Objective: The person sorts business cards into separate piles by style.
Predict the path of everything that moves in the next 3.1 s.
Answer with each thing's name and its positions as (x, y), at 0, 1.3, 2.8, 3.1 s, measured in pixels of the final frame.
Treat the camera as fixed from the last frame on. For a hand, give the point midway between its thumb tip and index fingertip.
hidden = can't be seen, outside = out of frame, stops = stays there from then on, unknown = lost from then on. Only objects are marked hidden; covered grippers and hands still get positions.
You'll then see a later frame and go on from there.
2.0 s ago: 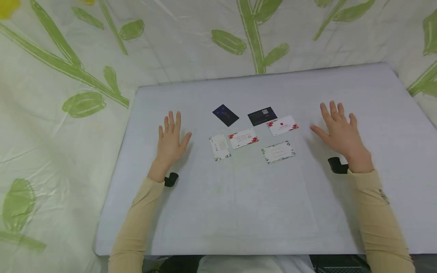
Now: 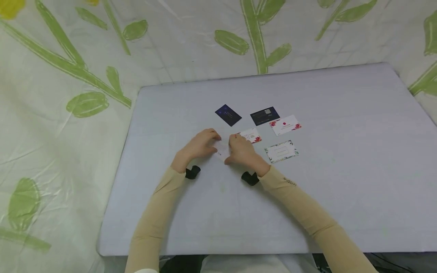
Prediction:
white business card with green leaf border: (222, 149) (216, 135) stops
left hand: (215, 144) (206, 131) (270, 154) (264, 143)
right hand: (225, 154) (222, 130) (288, 149) (281, 137)

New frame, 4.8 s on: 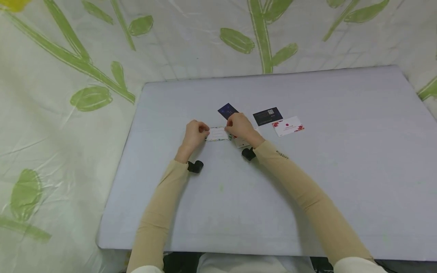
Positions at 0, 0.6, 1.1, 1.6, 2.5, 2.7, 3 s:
white business card with red flowers and text: (242, 142) (242, 142) (252, 137) (252, 133) stops
left hand: (205, 131) (233, 131) (241, 136) (239, 127) (239, 130) (245, 125) (267, 125)
right hand: (223, 128) (247, 129) (253, 132) (255, 126) (253, 130) (264, 119) (289, 115)

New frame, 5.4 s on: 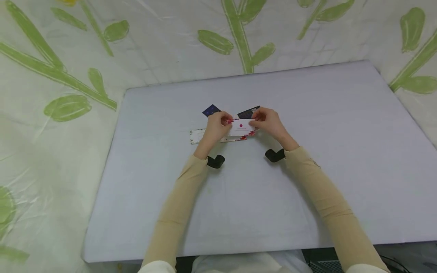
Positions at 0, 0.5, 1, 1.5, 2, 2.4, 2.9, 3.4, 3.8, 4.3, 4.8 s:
white business card with red flowers and round red logo: (241, 127) (231, 133) (229, 133) (224, 135) stops
black business card with QR code: (248, 113) (248, 113) (248, 113) (248, 113) (250, 115) (251, 115) (255, 113) (267, 124) (265, 131) stops
left hand: (229, 122) (219, 128) (220, 130) (223, 124) (241, 114) (242, 118) (243, 110) (255, 119) (253, 126) (253, 128) (249, 121)
right hand: (249, 121) (239, 126) (238, 128) (242, 119) (254, 110) (254, 111) (260, 106) (272, 115) (270, 123) (269, 125) (265, 125)

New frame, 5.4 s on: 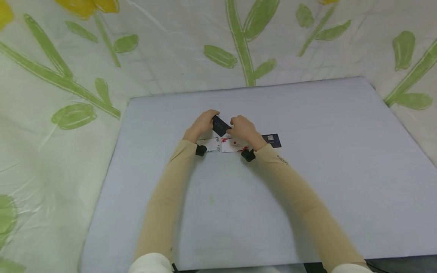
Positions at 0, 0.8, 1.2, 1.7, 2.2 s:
dark navy business card: (220, 126) (219, 125) (230, 121) (261, 129) (267, 140)
left hand: (213, 115) (214, 120) (221, 117) (248, 125) (254, 135)
right hand: (227, 128) (224, 128) (238, 117) (267, 121) (273, 132)

